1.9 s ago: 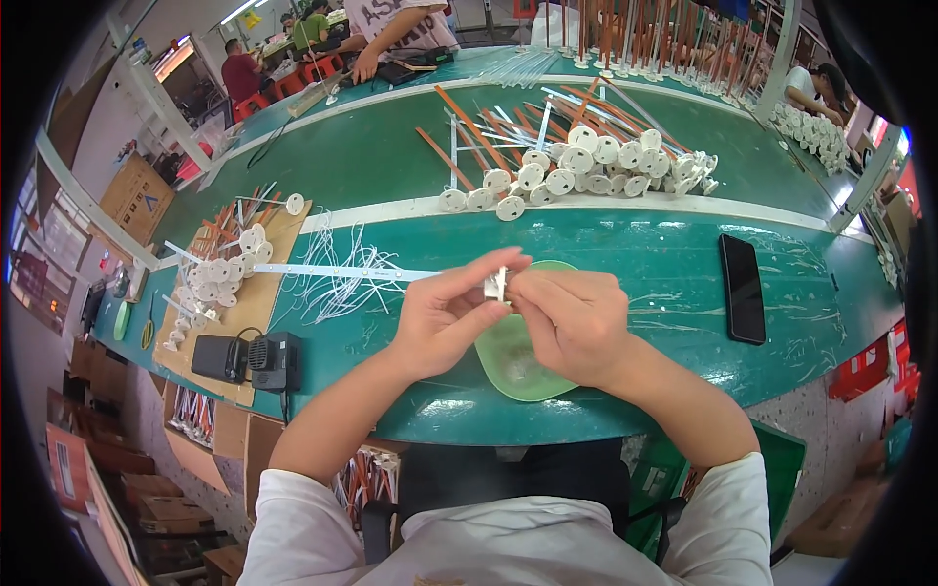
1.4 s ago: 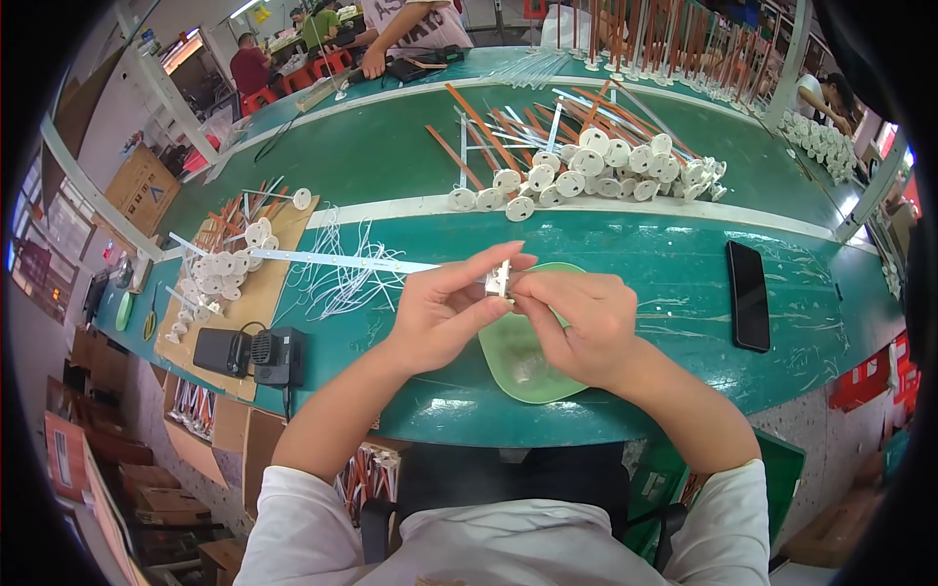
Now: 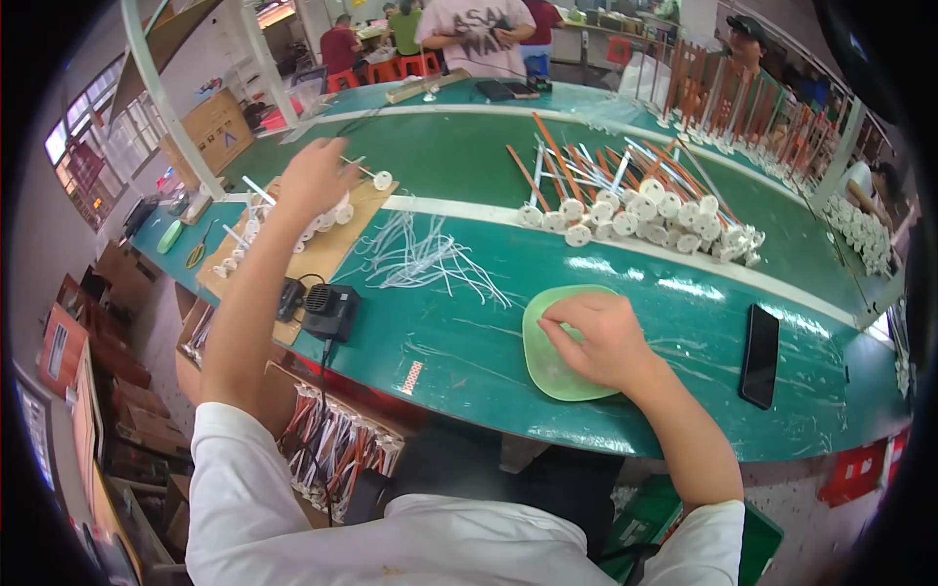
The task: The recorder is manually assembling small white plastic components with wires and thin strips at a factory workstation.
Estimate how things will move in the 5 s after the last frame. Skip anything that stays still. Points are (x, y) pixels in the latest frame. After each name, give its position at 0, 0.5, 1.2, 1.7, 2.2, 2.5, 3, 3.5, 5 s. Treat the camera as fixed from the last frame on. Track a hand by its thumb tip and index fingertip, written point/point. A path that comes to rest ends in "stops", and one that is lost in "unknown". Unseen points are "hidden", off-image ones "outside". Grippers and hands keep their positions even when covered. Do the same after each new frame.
LED strip with round white base: (536, 183) (535, 177) (540, 233) (551, 214) (547, 196) (497, 225) (500, 225) (492, 230) (493, 246)
left hand: (360, 168)/(349, 149) (534, 226)/(536, 207) (560, 294)/(562, 263) (556, 299)/(554, 279) (555, 298)/(562, 251) (551, 284)/(562, 254) (558, 290)/(562, 280) (540, 267)/(559, 233) (553, 300)/(575, 254)
right hand: (553, 324)/(556, 321) (555, 330)/(556, 325) (569, 292)/(576, 265) (579, 296)/(574, 278) (572, 304)/(566, 284) (569, 309)/(571, 282) (577, 323)/(573, 307) (579, 303)/(574, 288) (567, 303)/(568, 294)

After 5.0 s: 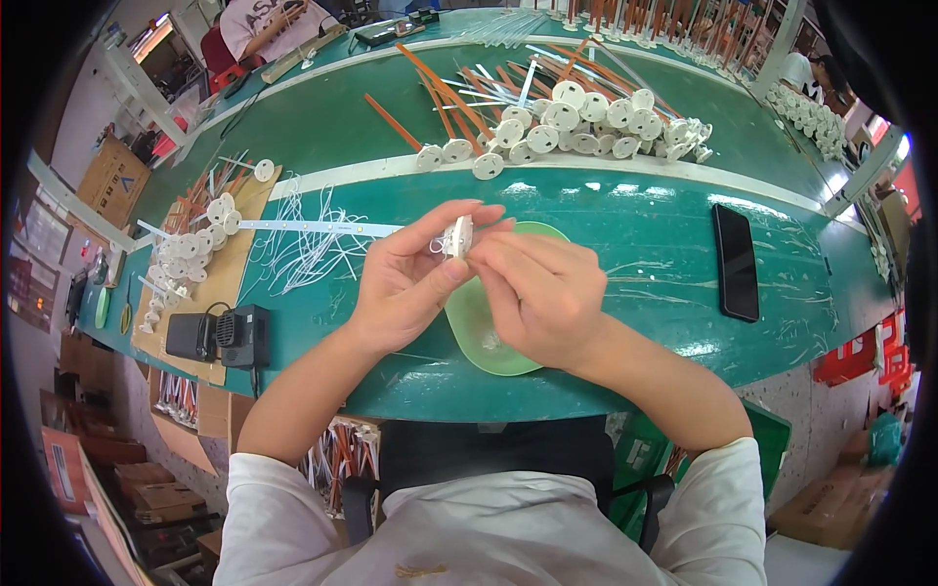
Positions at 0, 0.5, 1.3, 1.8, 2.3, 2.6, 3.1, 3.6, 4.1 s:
LED strip with round white base: (349, 229) (350, 231) (134, 181) hidden hidden hidden hidden hidden hidden
LED strip with round white base: (400, 129) (400, 129) (400, 129) (400, 129) (391, 129) (434, 121) (446, 159) (405, 181) (440, 178)
left hand: (465, 263)/(481, 195) (469, 264)/(483, 194) (205, 179)/(207, 170) (176, 209)/(171, 187) (439, 172)/(440, 141) (482, 228)/(467, 188) (492, 266)/(499, 223) (469, 227)/(469, 210) (491, 242)/(491, 234)
right hand: (486, 260)/(482, 251) (487, 252)/(483, 249) (503, 242)/(490, 231) (472, 286)/(451, 263) (490, 283)/(481, 272) (499, 236)/(502, 209) (499, 251)/(489, 235) (497, 291)/(487, 259) (522, 329)/(510, 322)

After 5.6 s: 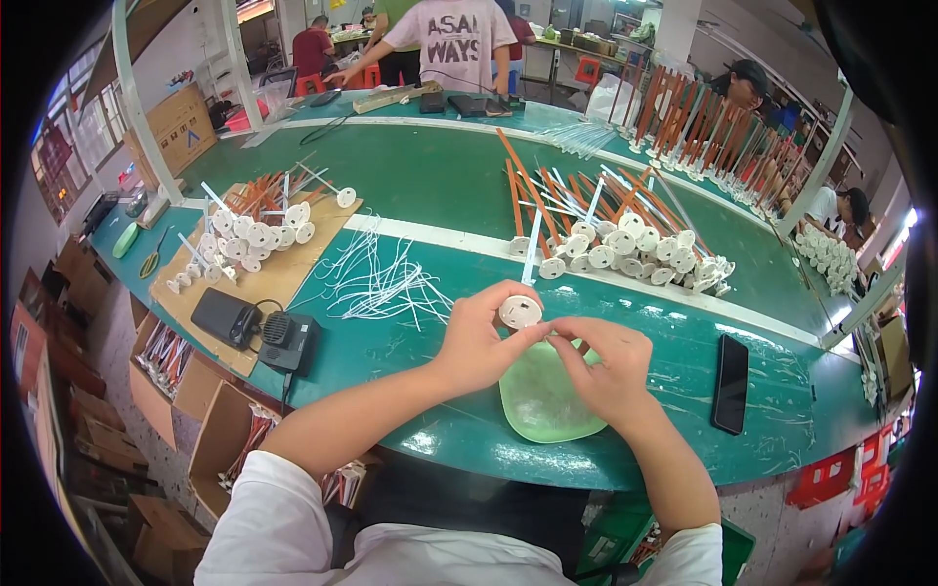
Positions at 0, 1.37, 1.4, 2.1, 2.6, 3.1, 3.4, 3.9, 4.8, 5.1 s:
LED strip with round white base: (529, 264) (525, 270) (524, 271) (525, 267) (461, 267) (442, 297) (461, 284) (456, 284) (470, 280) (459, 284)
left hand: (547, 329)/(540, 309) (545, 330)/(541, 310) (545, 330)/(540, 310) (554, 352)/(559, 299) (542, 337)/(563, 293) (546, 346)/(566, 306) (540, 339)/(561, 295) (538, 341)/(556, 298) (527, 340)/(550, 292) (527, 346)/(550, 302)
right hand: (563, 338)/(561, 322) (565, 335)/(569, 324) (566, 334)/(569, 324) (581, 331)/(582, 324) (580, 329)/(578, 324) (579, 342)/(574, 333) (568, 341)/(566, 333) (564, 333)/(567, 328) (561, 334)/(568, 331) (559, 338)/(563, 335)

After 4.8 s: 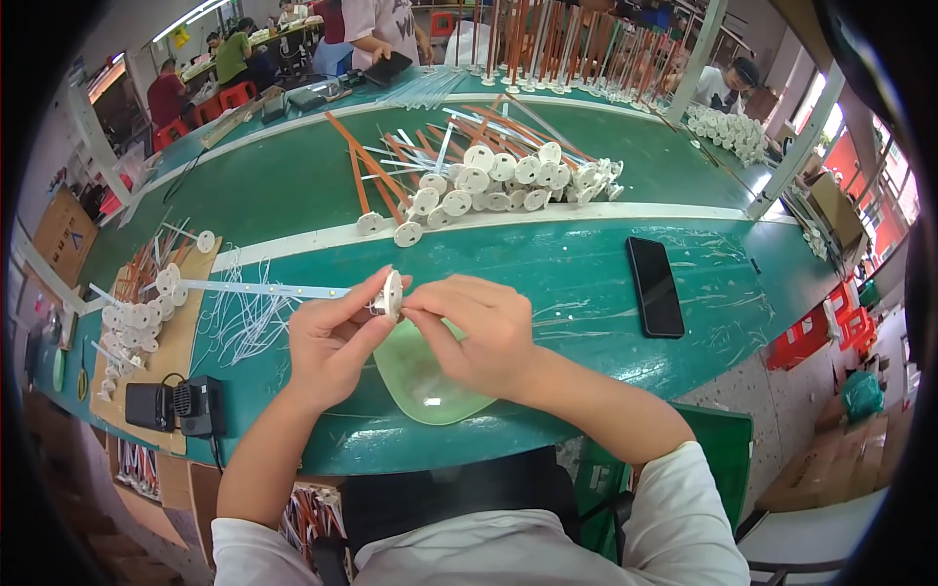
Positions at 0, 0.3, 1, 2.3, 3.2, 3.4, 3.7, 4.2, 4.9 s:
LED strip with round white base: (298, 292) (293, 298) (161, 196) (226, 370) (178, 339) (105, 298) (113, 296) hidden hidden
LED strip with round white base: (361, 186) (361, 186) (361, 186) (357, 191) (305, 251) (305, 251) (305, 251) (305, 251) (322, 225)
left hand: (393, 324)/(395, 266) (397, 330)/(400, 277) (214, 243)/(215, 214) (370, 233)/(369, 214) (186, 343)/(180, 342) (119, 286)/(121, 278) (111, 297)/(120, 288) (198, 282)/(200, 249) (408, 324)/(404, 271)
right hand: (417, 308)/(418, 304) (419, 312)/(417, 309) (407, 312)/(407, 302) (410, 333)/(408, 325) (422, 312)/(420, 306) (427, 308)/(427, 303) (427, 306)/(426, 301) (427, 314)/(426, 310) (416, 318)/(412, 297)

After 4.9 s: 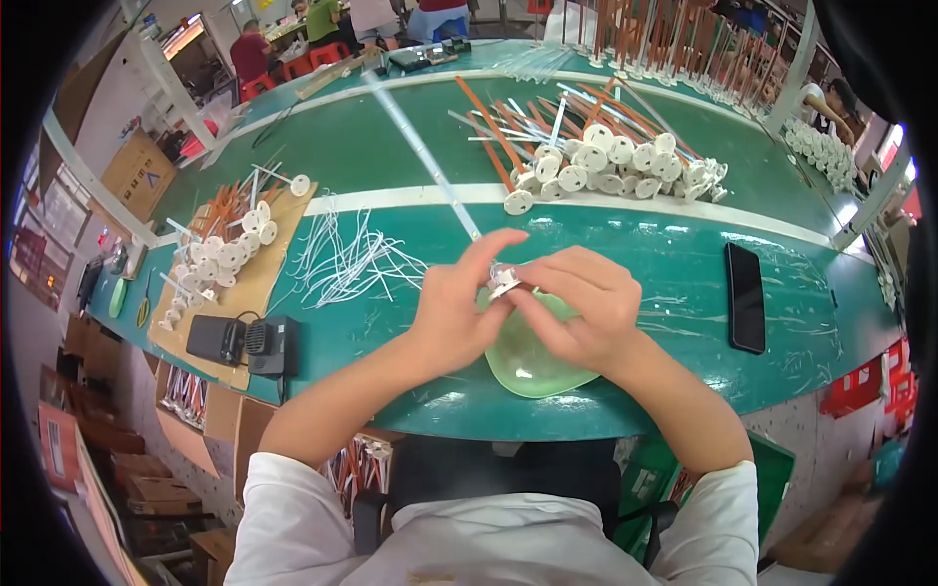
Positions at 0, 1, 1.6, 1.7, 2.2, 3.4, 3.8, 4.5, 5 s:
LED strip with round white base: (440, 179) (494, 212) (459, 214) (458, 215) (455, 216) (459, 209) (422, 196) (391, 264) (267, 179)
left hand: (513, 291)/(519, 237) (524, 317)/(530, 282) (516, 285)/(515, 264) (516, 286)/(514, 265) (514, 285)/(511, 265) (503, 292)/(504, 285) (510, 299)/(514, 226) (512, 301)/(523, 230) (415, 214)/(419, 165)
right hand: (527, 286)/(529, 265) (530, 302)/(534, 289) (547, 302)/(543, 289) (543, 316)/(538, 301) (535, 307)/(539, 297) (536, 284)/(529, 272) (547, 271)/(543, 266) (538, 286)/(533, 280) (530, 286)/(526, 269)

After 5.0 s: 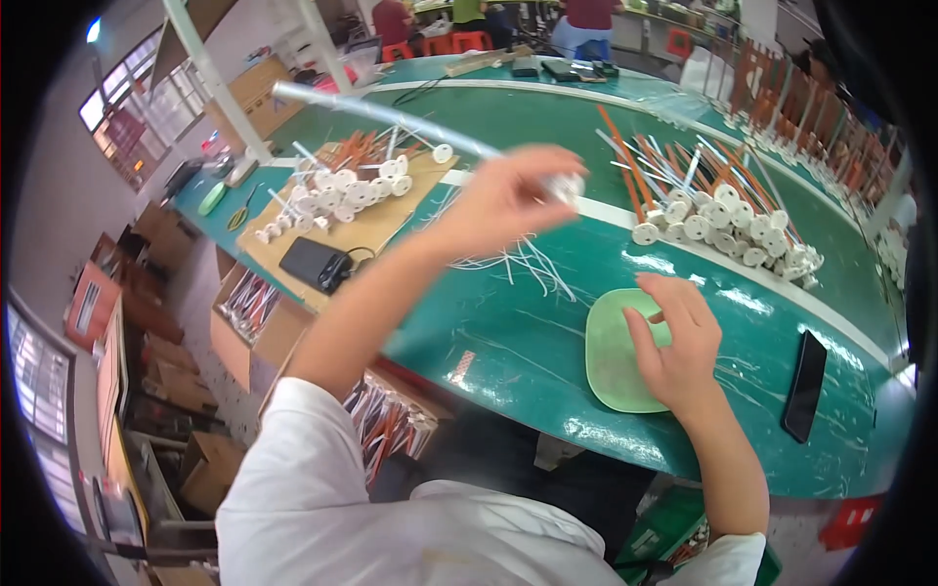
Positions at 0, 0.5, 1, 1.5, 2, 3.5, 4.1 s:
LED strip with round white base: (632, 198) (632, 198) (629, 187) (640, 264) (615, 235) (620, 231) (613, 226)
left hand: (564, 209)/(577, 168) (335, 170)/(340, 146) (635, 237)/(640, 210) (648, 294)/(654, 250) (644, 307)/(655, 278) (651, 296)/(649, 265) (638, 290)/(632, 262)
right hand: (642, 305)/(646, 288) (626, 309)/(624, 303) (620, 319)/(619, 311) (652, 287)/(660, 266) (654, 297)/(645, 272) (666, 278)/(668, 269) (678, 273)/(671, 254)

